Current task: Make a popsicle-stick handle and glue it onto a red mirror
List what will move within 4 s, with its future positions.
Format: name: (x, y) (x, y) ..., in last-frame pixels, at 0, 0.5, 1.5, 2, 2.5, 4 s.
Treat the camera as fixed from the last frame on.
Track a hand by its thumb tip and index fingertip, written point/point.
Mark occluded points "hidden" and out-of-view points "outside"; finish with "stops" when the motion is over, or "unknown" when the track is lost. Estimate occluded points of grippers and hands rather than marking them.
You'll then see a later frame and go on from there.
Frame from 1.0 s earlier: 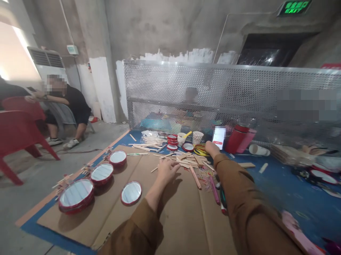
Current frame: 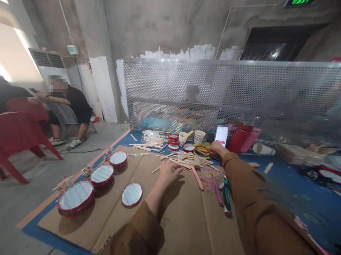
left hand: (181, 168)/(183, 169) (182, 169)/(184, 172) (184, 171)/(185, 172) (180, 161)/(179, 164) (182, 163)/(178, 169) (190, 178)/(187, 179)

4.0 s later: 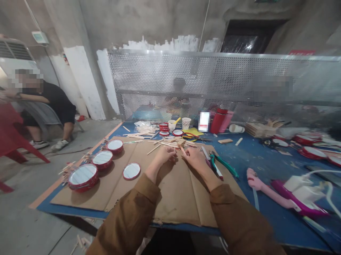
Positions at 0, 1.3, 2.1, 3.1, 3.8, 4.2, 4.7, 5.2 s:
left hand: (179, 154)/(176, 154) (178, 149)/(175, 151) (169, 148)/(169, 151) (175, 151)/(175, 156) (178, 150)/(174, 151) (176, 151)/(176, 156) (172, 145)/(171, 153) (182, 153)/(181, 156)
right hand: (184, 153)/(186, 155) (181, 147)/(184, 149) (179, 149)/(186, 156) (178, 151)/(178, 150) (181, 147)/(183, 153) unknown

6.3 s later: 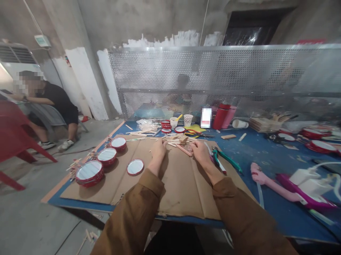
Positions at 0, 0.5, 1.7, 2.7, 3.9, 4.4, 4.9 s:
green-handled pliers: (221, 157) (221, 157) (221, 157) (223, 157) (212, 145) (226, 153) (237, 158)
left hand: (165, 142)/(166, 145) (161, 147)/(162, 148) (190, 151)/(190, 154) (186, 147)/(188, 154) (182, 146)/(183, 151) (183, 148)/(186, 151) (184, 147)/(185, 152)
right hand: (191, 144)/(190, 149) (176, 145)/(176, 147) (199, 140)/(199, 143) (223, 160)/(224, 163) (209, 147)/(215, 146) (225, 149)/(232, 148) (205, 150)/(207, 150)

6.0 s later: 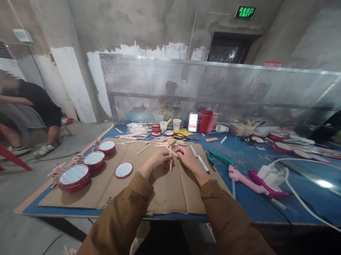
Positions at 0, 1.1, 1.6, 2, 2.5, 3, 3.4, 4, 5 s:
pink pen: hidden hidden (180, 148) (183, 150) (185, 150) (184, 150) (184, 151) (189, 149) (188, 149)
right hand: (178, 152)/(175, 154) (175, 155)/(172, 155) (176, 146)/(178, 143) (174, 148)/(174, 153) (174, 148)/(178, 154) unknown

